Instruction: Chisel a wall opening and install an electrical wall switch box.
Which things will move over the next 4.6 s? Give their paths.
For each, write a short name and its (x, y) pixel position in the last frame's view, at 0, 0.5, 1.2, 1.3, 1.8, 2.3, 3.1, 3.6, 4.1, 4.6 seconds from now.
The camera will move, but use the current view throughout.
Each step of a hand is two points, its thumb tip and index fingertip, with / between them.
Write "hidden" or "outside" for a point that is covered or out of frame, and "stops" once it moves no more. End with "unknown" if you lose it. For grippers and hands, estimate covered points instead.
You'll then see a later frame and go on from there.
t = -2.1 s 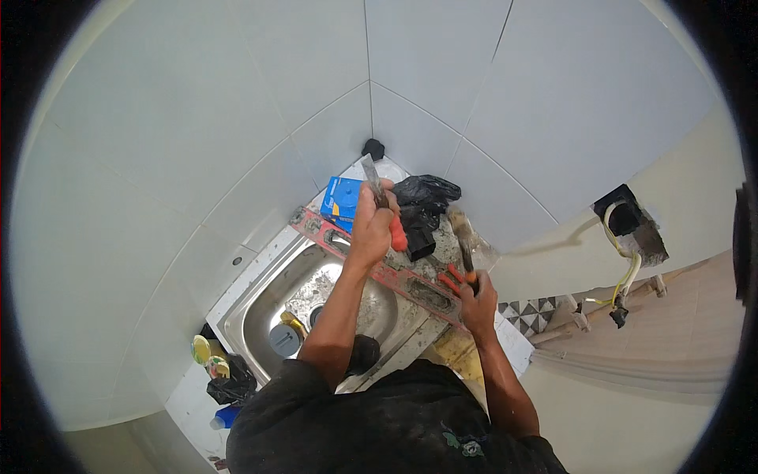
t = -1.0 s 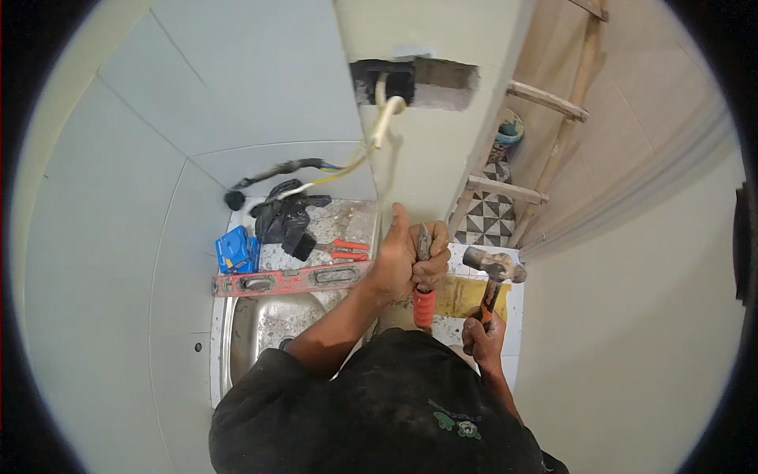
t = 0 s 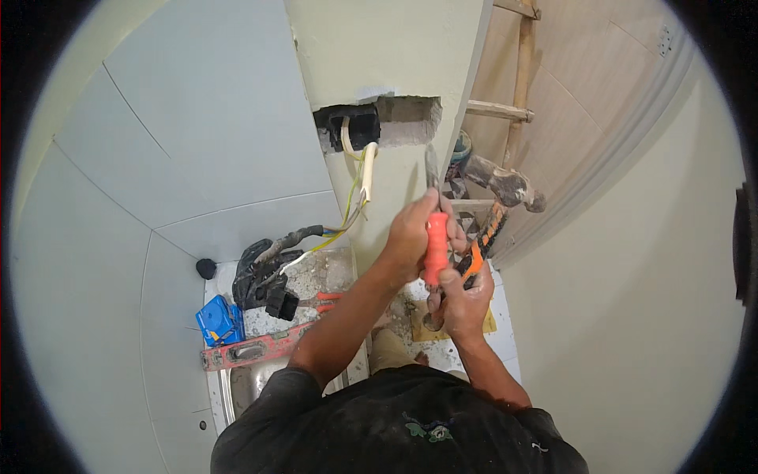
chisel with orange-red handle: (436, 235) (426, 198) (441, 200) (443, 202) (452, 201) (455, 200) (458, 199) (455, 196) (441, 204) (441, 199)
ball-peen hammer with orange and black handle: (497, 211) (526, 259) (509, 282) (510, 282) (502, 340) (484, 314) (489, 324) (476, 303) (491, 308) (485, 309)
left hand: (430, 190)/(451, 210) (428, 162)/(443, 174) (437, 162)/(452, 174) (439, 164)/(454, 174) (444, 165)/(458, 173) (446, 165)/(459, 175) (447, 166)/(460, 174) (442, 160)/(454, 170) stops
right hand: (444, 269)/(453, 246) (488, 301)/(491, 290) (481, 309)/(484, 309) (483, 310)/(485, 312) (476, 320)/(477, 327) (452, 315)/(469, 302) (452, 313)/(459, 298) (451, 309)/(461, 299) (471, 310)/(468, 316) (461, 311)/(468, 304)

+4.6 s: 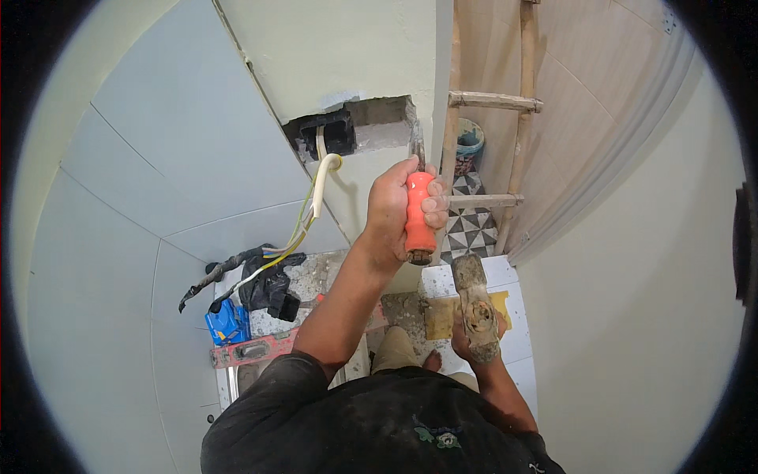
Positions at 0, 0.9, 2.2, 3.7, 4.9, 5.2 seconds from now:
chisel with orange-red handle: (418, 200) (417, 186) (419, 180) (389, 196) (431, 204) (435, 202)
ball-peen hammer with orange and black handle: (477, 314) (431, 304) (444, 303) (437, 337) (465, 311) (458, 307)
left hand: (414, 159)/(428, 170) (413, 150)/(425, 160) (416, 139)/(429, 149) (394, 152)/(404, 168) (422, 168)/(436, 177) (426, 165)/(439, 175)
right hand: (451, 315)/(460, 308) (440, 310)/(450, 303) (443, 315)/(454, 309) (436, 330)/(443, 319) (441, 324)/(456, 317) (441, 321)/(454, 312)

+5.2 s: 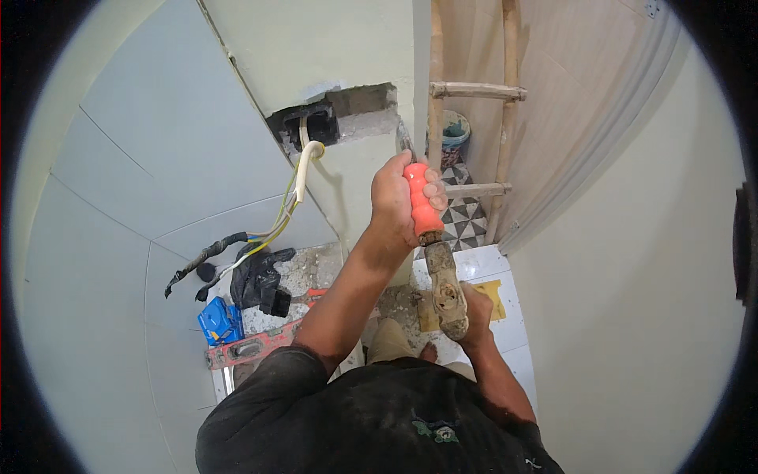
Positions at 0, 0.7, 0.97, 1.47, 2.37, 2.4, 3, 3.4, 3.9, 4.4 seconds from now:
chisel with orange-red handle: (419, 190) (423, 192) (393, 179) (395, 205) (418, 197) (421, 198) (424, 194) (425, 193) (424, 193) (417, 188)
ball-peen hammer with orange and black handle: (449, 295) (473, 335) (465, 303) (466, 307) (464, 343) (468, 354) (472, 313) (471, 305) (467, 302) (465, 299)
left hand: (409, 154)/(422, 163) (407, 153)/(421, 161) (387, 146)/(400, 155) (393, 166)/(406, 178) (407, 162)/(421, 172) (408, 162)/(422, 172) (409, 159)/(424, 167) (410, 159)/(422, 167) stops
right hand: (432, 310)/(445, 301) (441, 307)/(452, 301) (436, 307)/(450, 297) (426, 329)/(449, 308) (443, 318)/(451, 307) (442, 322)/(451, 308) (454, 310)/(460, 303) (456, 304)/(463, 301) (454, 301)/(460, 298) (442, 309)/(456, 304)

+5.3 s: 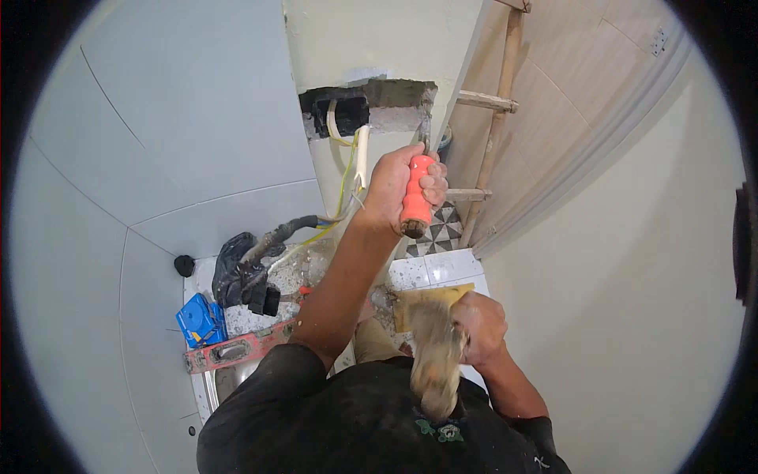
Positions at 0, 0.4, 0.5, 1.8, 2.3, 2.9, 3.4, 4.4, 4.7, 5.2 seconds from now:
ball-peen hammer with orange and black handle: (442, 353) (430, 354) (428, 289) (436, 309) (444, 335) (441, 285) (446, 302) (454, 312) (455, 311) (441, 306)
right hand: (439, 321)/(453, 311) (431, 317)/(454, 302) (435, 308)/(458, 294) (440, 302)/(463, 292) (443, 312)/(466, 299) (446, 301)/(467, 292) (454, 293)/(469, 286) (451, 307)/(469, 297) (451, 307)/(466, 297) (444, 308)/(462, 293)

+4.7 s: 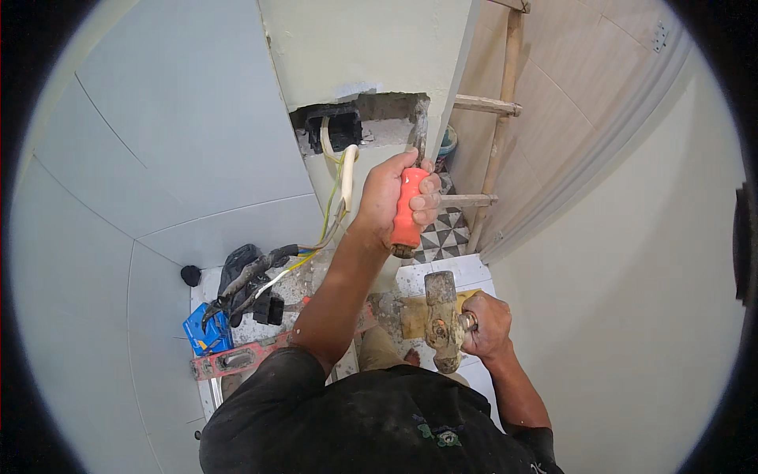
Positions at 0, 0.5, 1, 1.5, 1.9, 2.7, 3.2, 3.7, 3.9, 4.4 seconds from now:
chisel with orange-red handle: (410, 196) (405, 193) (426, 185) (413, 181) (411, 178) (412, 176) (414, 174) (413, 173) (414, 173) (406, 167)
ball-peen hammer with orange and black handle: (451, 325) (438, 320) (445, 343) (432, 338) (420, 297) (423, 294) (429, 290) (425, 312) (423, 347) (418, 326)
left hand: (413, 150)/(426, 165) (413, 146)/(425, 162) (423, 139)/(434, 153) (418, 136)/(425, 151) (417, 135)/(427, 147) (420, 133)/(428, 146) (419, 132)/(429, 145) (419, 130)/(428, 144) (420, 130)/(429, 143) (409, 127)/(416, 140)
right hand: (448, 321)/(463, 311) (440, 322)/(458, 307) (447, 321)/(469, 312) (440, 322)/(459, 315) (435, 306)/(457, 297) (433, 314)/(456, 306) (440, 315)/(456, 304) (433, 308)/(454, 297) (434, 315)/(455, 303) (431, 315)/(451, 312)

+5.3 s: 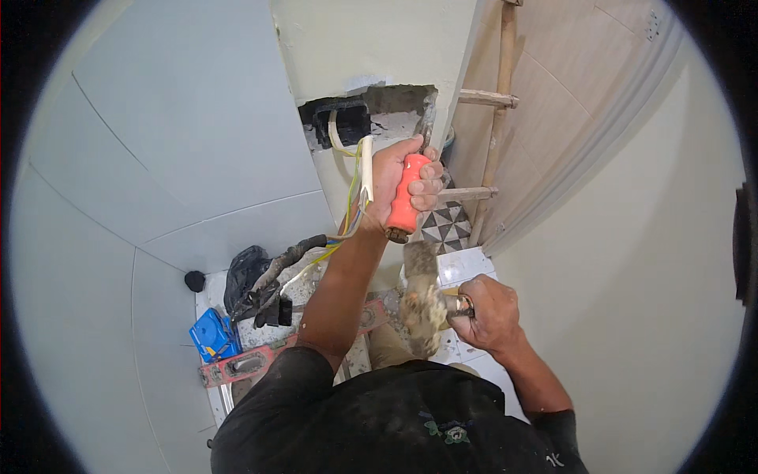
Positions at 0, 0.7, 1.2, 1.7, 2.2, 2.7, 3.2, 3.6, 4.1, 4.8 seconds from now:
chisel with orange-red handle: (410, 181) (396, 176) (410, 173) (408, 181) (398, 177) (398, 171) (403, 170) (405, 166) (405, 202) (410, 185)
ball-peen hammer with orange and black handle: (435, 307) (400, 346) (415, 324) (420, 329) (407, 318) (399, 277) (401, 320) (408, 282) (431, 321) (448, 312)
left hand: (419, 138)/(429, 153) (414, 131)/(422, 144) (420, 130)/(427, 144) (412, 143)/(424, 157) (410, 137)/(416, 153) (411, 132)/(417, 148) (413, 132)/(423, 145) (413, 131)/(421, 142) (410, 162)/(421, 178) (415, 139)/(427, 159)
right hand: (445, 313)/(464, 296) (436, 321)/(455, 307) (438, 316)/(456, 298) (444, 323)/(464, 310) (435, 325)/(457, 302) (430, 301)/(456, 283) (426, 316)/(451, 294) (428, 306)/(454, 290) (438, 333)/(455, 317) (450, 332)/(463, 318)

